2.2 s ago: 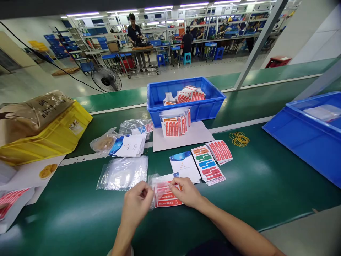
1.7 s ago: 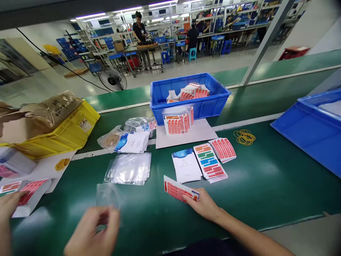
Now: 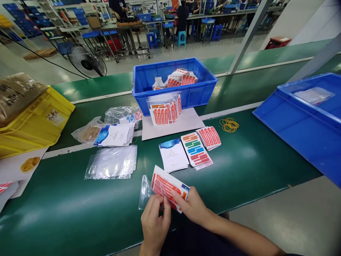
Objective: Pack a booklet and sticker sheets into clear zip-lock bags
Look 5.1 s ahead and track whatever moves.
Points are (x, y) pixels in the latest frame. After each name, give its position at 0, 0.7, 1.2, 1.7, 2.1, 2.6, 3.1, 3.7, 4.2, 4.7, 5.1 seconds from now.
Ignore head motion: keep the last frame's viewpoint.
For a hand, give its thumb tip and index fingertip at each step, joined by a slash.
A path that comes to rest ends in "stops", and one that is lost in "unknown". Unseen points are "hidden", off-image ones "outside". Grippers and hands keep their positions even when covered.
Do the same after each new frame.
clear zip-lock bag: (145, 192) (139, 195) (134, 197) (141, 206) (143, 205) (143, 207) (142, 206) (144, 185) (139, 186) (139, 197) (136, 194)
booklet and sticker sheet bundle: (170, 189) (178, 189) (178, 192) (185, 205) (187, 210) (187, 209) (185, 207) (177, 201) (171, 200) (172, 197) (172, 201)
right hand: (173, 193)/(172, 200) (180, 196)/(172, 189) (181, 198)/(175, 191) (189, 206)/(182, 203) (191, 211)/(184, 208) (192, 211)/(186, 209) (189, 209)/(182, 205) (181, 202)/(174, 201) (177, 198)/(170, 197) (177, 196)/(171, 194) (179, 198)/(171, 199)

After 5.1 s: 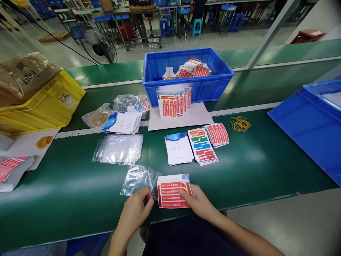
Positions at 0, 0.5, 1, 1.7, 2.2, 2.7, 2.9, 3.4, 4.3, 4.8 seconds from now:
clear zip-lock bag: (139, 181) (140, 184) (139, 191) (147, 192) (164, 180) (166, 181) (167, 183) (168, 192) (164, 182) (162, 176)
booklet and sticker sheet bundle: (174, 191) (177, 188) (177, 195) (148, 192) (165, 181) (167, 182) (168, 185) (168, 193) (165, 184) (163, 178)
left hand: (151, 196)/(148, 204) (160, 194)/(158, 203) (162, 190)/(163, 195) (137, 186)/(139, 195) (151, 168)/(148, 154) (154, 168)/(154, 175) (157, 172)/(156, 175) (161, 172)/(160, 178) (157, 173)/(155, 178) (152, 174)/(152, 177)
right hand: (181, 190)/(173, 189) (182, 192)/(175, 188) (182, 195)/(175, 195) (173, 180)/(169, 178) (165, 167)/(163, 171) (170, 163)/(167, 169) (168, 169)/(165, 170) (165, 172)/(163, 174) (167, 168)/(168, 172) (167, 167)/(169, 171)

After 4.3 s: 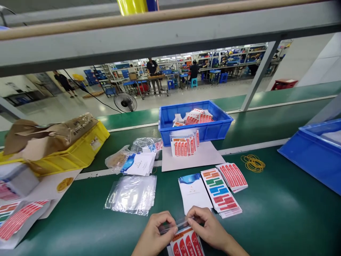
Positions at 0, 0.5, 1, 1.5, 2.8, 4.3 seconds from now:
clear zip-lock bag: (185, 242) (182, 230) (181, 227) (182, 230) hidden (184, 144)
booklet and sticker sheet bundle: (186, 245) (183, 233) (182, 229) (183, 233) hidden (184, 146)
white and blue booklet: (194, 193) (194, 193) (194, 193) (194, 193) (194, 193) (171, 211)
left hand: (178, 227)/(175, 234) (172, 228)/(172, 233) (177, 226)/(174, 233) (184, 226)/(180, 230) (155, 203)/(158, 201) (164, 202)/(168, 195)
right hand: (188, 220)/(189, 225) (188, 218)/(189, 224) (186, 223)/(187, 225) (183, 227)/(185, 232) unknown

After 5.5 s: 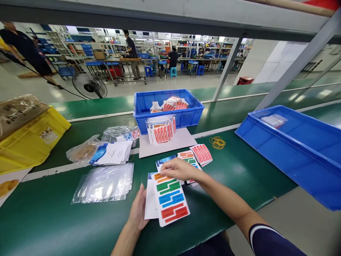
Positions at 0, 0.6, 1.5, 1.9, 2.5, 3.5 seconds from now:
white and blue booklet: (151, 198) (158, 194) (159, 194) (161, 195) (160, 198) hidden
multicolored sticker sheet: (170, 198) (158, 193) (156, 193) (156, 194) (157, 194) hidden
red sticker sheet: (201, 154) (201, 154) (202, 152) (191, 163) (162, 194) (156, 216)
left hand: (149, 185)/(160, 181) (155, 188)/(157, 181) (157, 193)/(153, 184) (157, 193)/(151, 186) (159, 199)/(159, 186) (119, 201)/(120, 206)
right hand: (163, 172)/(165, 177) (157, 180)/(151, 176) (208, 162)/(200, 151) unknown

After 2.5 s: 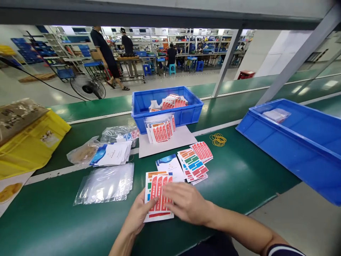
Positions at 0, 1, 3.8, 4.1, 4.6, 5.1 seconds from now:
red sticker sheet: (161, 194) (156, 216) (168, 209) (177, 208) (185, 222) (179, 221)
clear zip-lock bag: (105, 183) (103, 187) (70, 242) (134, 223) (143, 217) (142, 212)
left hand: (158, 199)/(159, 186) (120, 201)/(121, 207) outside (153, 222)/(153, 231) (165, 220)/(165, 229) (165, 220)/(167, 228)
right hand: (167, 209)/(162, 196) (164, 209)/(161, 204) (174, 214)/(168, 206) (182, 211)/(177, 205) (191, 222)/(183, 218) (184, 219)/(179, 218)

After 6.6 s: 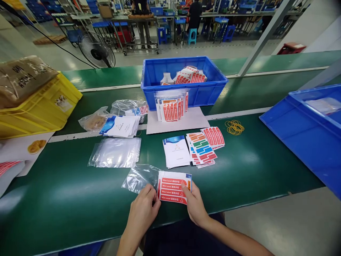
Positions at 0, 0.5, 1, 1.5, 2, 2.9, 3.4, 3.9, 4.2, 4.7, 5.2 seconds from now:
red sticker sheet: (174, 188) (166, 192) (162, 196) (158, 195) (163, 193) (168, 183) (167, 190) (162, 191) (159, 207) (161, 208) (164, 208)
clear zip-lock bag: (141, 178) (135, 190) (129, 202) (140, 184) (164, 188) (167, 181) (167, 188) (161, 189) (157, 205) (159, 207) (162, 206)
left hand: (154, 196)/(154, 203) (158, 197)/(157, 205) (151, 190)/(151, 196) (153, 191)/(154, 195) (154, 178)/(153, 173) (158, 169)/(158, 175) (164, 171)/(164, 176) (158, 170)/(157, 169) (160, 177)/(159, 181) (157, 178)/(158, 177) (157, 179)/(159, 180)
right hand: (184, 182)/(180, 177) (178, 183)/(171, 179) (171, 193)/(167, 202) (168, 198)/(165, 196) (160, 178)/(162, 178) (170, 164)/(171, 169) (166, 171)/(164, 174) (165, 171)/(165, 174) (160, 185)/(162, 187) (161, 187)/(162, 188) (162, 186)/(163, 187)

